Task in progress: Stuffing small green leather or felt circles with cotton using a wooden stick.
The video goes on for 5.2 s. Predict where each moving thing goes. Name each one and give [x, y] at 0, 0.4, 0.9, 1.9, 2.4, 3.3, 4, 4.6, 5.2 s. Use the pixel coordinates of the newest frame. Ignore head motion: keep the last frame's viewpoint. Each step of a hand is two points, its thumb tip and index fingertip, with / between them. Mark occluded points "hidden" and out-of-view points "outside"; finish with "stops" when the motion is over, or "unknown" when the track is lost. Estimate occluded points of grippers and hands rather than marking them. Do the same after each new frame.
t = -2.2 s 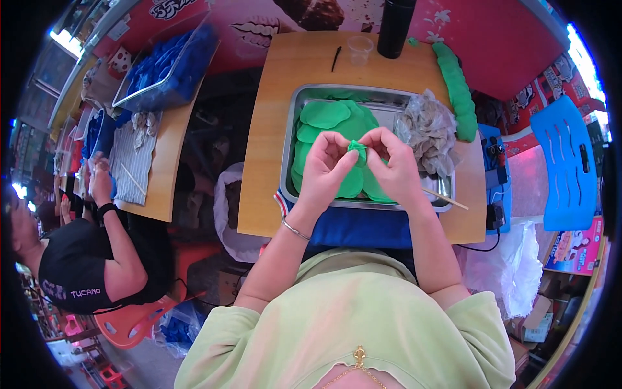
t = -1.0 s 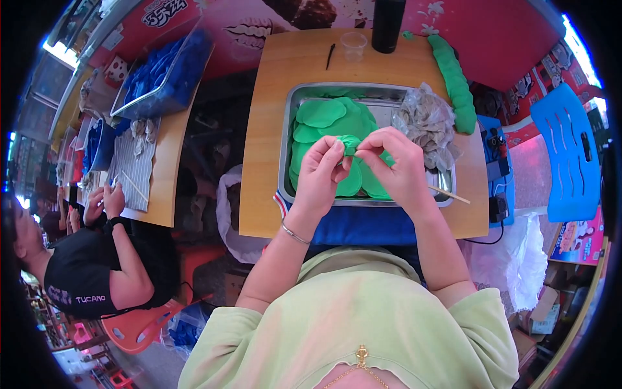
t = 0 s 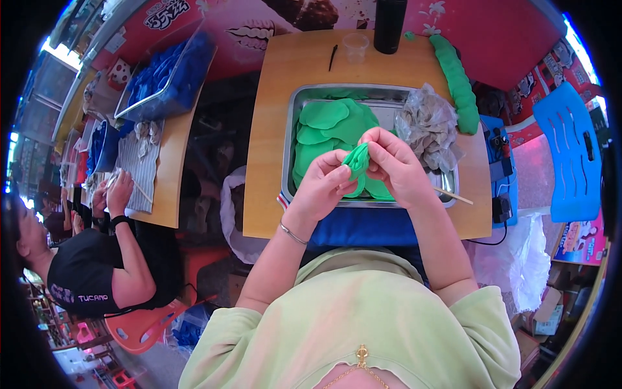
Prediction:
green fabric pouch: [357, 159] [357, 160] [361, 152] [381, 167] [381, 170] [367, 171] [360, 160] [361, 151] [362, 174]
left hand: [342, 162]/[357, 159] [334, 154]/[355, 156] [350, 156]/[363, 150] [377, 172]/[373, 163] [370, 170]/[375, 166] [362, 183]/[363, 179] [353, 171]/[355, 172] [354, 159]/[354, 157] [350, 166]/[347, 147]
right hand: [371, 142]/[368, 149] [372, 141]/[372, 141] [380, 149]/[384, 142] [386, 162]/[388, 159] [386, 152]/[390, 158] [370, 142]/[374, 148] [368, 144]/[366, 146] [368, 139]/[364, 129] [375, 144]/[367, 128]

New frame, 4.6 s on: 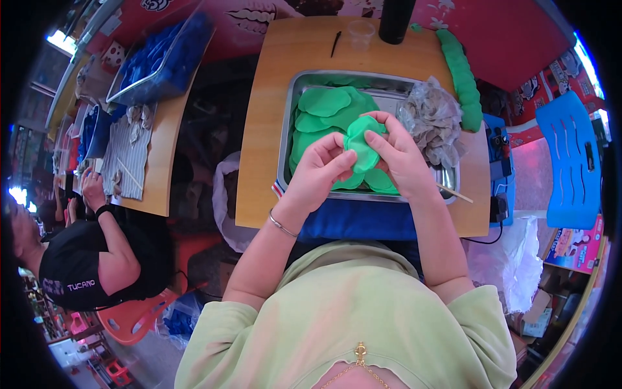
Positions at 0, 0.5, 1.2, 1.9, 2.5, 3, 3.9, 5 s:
green fabric pouch: [363, 141] [363, 166] [357, 167] [349, 159] [343, 164] [345, 163] [324, 152] [374, 155]
wooden stick: [444, 188] [444, 188] [444, 188] [419, 171] [392, 176] [375, 175] [400, 155] [414, 110]
left hand: [357, 150]/[356, 147] [352, 156]/[349, 136] [355, 157]/[349, 136] [332, 152]/[338, 146] [341, 159]/[350, 144] [333, 142]/[350, 140] [301, 140]/[323, 130] [361, 164]/[359, 151]
right hand: [372, 129]/[368, 118] [378, 135]/[371, 117] [372, 168]/[379, 160] [450, 186]/[449, 179] [438, 187]/[433, 177] [395, 203]/[390, 193] [407, 198]/[405, 188] [395, 157]/[390, 148]

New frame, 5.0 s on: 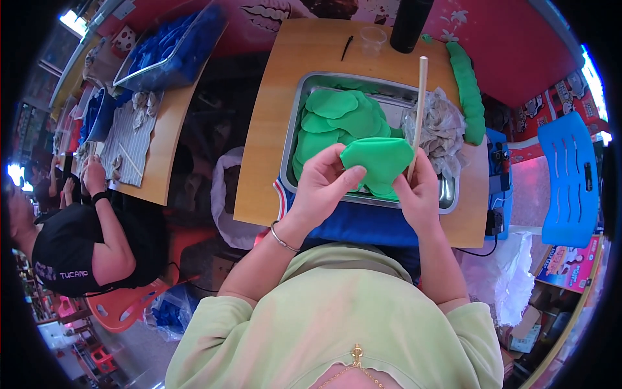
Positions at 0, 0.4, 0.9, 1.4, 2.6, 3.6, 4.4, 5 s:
green fabric pouch: [377, 160] [345, 125] [369, 155] [365, 149] [364, 156] [343, 171] [351, 186] [379, 181]
wooden stick: [419, 119] [397, 169] [393, 174] [389, 173] [390, 172] [377, 175] [380, 194] [392, 197]
left hand: [364, 168]/[362, 155] [331, 142]/[336, 133] [361, 165]/[365, 154] [359, 165]/[366, 158] [351, 151]/[357, 127] [341, 136]/[373, 144] [357, 146]/[388, 149] [374, 194]/[386, 161]
right hand: [397, 164]/[393, 154] [423, 191]/[415, 185] [411, 185]/[405, 172] [410, 184]/[402, 176] [405, 181]/[400, 172] [411, 178]/[408, 163] [409, 189]/[403, 178] [407, 199]/[396, 199]

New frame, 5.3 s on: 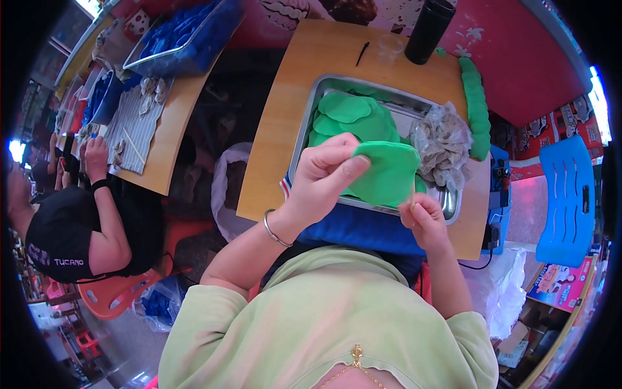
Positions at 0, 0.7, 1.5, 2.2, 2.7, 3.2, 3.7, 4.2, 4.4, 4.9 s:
green fabric pouch: [386, 172] [355, 147] [332, 142] stops
wooden stick: [412, 197] [420, 171] [438, 195] stops
crumpled beige cloth piece: hidden hidden hidden [447, 132] [435, 145] [395, 176] [387, 178] [368, 189] [382, 192] [385, 200]
left hand: [372, 166]/[382, 161] [349, 141]/[348, 130] [397, 366]/[420, 344] [387, 384]/[399, 359] [429, 156]/[423, 136] [417, 172]/[420, 147] [380, 179]/[379, 158] [379, 189]/[373, 169] [360, 153]/[340, 151] [342, 151]/[334, 149]
right hand: [412, 205]/[400, 206] [445, 199]/[441, 192] [469, 140]/[469, 128] [460, 130]/[460, 123] [456, 125]/[450, 127] [385, 186]/[384, 155] [396, 195]/[406, 185] [378, 196]/[376, 163] [379, 197]/[380, 165] [384, 218]/[389, 184]

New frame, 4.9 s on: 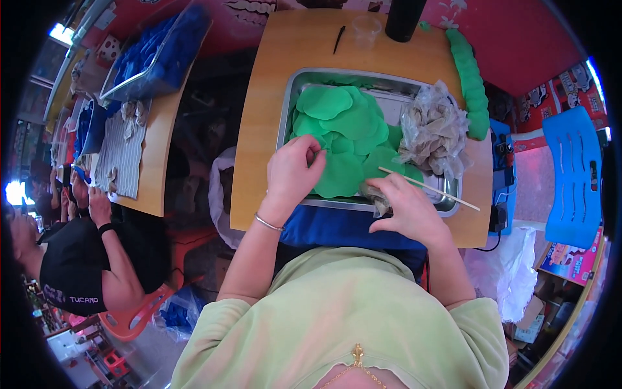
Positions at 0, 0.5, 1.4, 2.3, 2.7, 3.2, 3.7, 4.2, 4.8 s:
green fabric pouch: [313, 139] [322, 163] [336, 157] [345, 163] [354, 158] [350, 156] [349, 154] [349, 148] [356, 154]
crumpled beige cloth piece: [377, 198] [392, 188] [361, 191] [368, 189] [373, 186] [377, 180] [369, 179] stops
left hand: [325, 151]/[317, 150] [321, 171]/[319, 167] [347, 177]/[349, 172] [350, 178]/[346, 176] [354, 176]/[352, 170] [358, 176]/[355, 172] [349, 170]/[349, 168] [351, 166]/[348, 162] [358, 169]/[358, 165]
right hand: [377, 218]/[380, 181] [390, 194]/[392, 176] [365, 195]/[359, 169] [369, 191]/[365, 171] [366, 187]/[370, 175] [368, 178]/[378, 164] [366, 177]/[369, 172] [365, 183]/[371, 160] [371, 176]/[376, 166]

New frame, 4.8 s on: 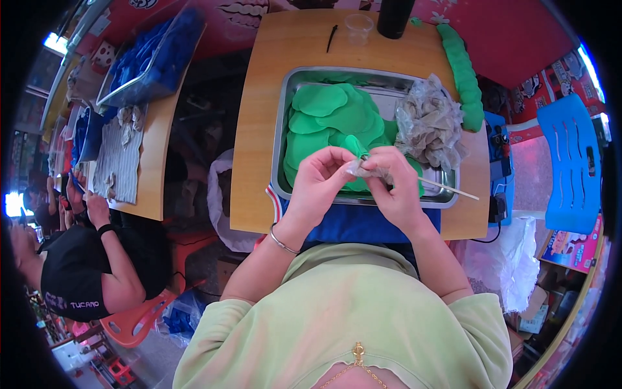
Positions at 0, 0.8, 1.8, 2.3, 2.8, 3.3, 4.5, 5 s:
green fabric pouch: [354, 147] [353, 145] [353, 144] [353, 134] [349, 144] [346, 132] [355, 149] [347, 137]
crumpled beige cloth piece: [369, 171] [384, 170] [383, 157] [377, 162] [373, 163] [367, 163] [380, 157] [364, 159]
right hand: [369, 169]/[374, 158] [366, 170]/[372, 155] [371, 157]/[380, 143] [367, 157]/[374, 149] [376, 151]/[368, 147] [365, 161]/[362, 149] [369, 158]/[374, 150] [365, 164]/[361, 148]

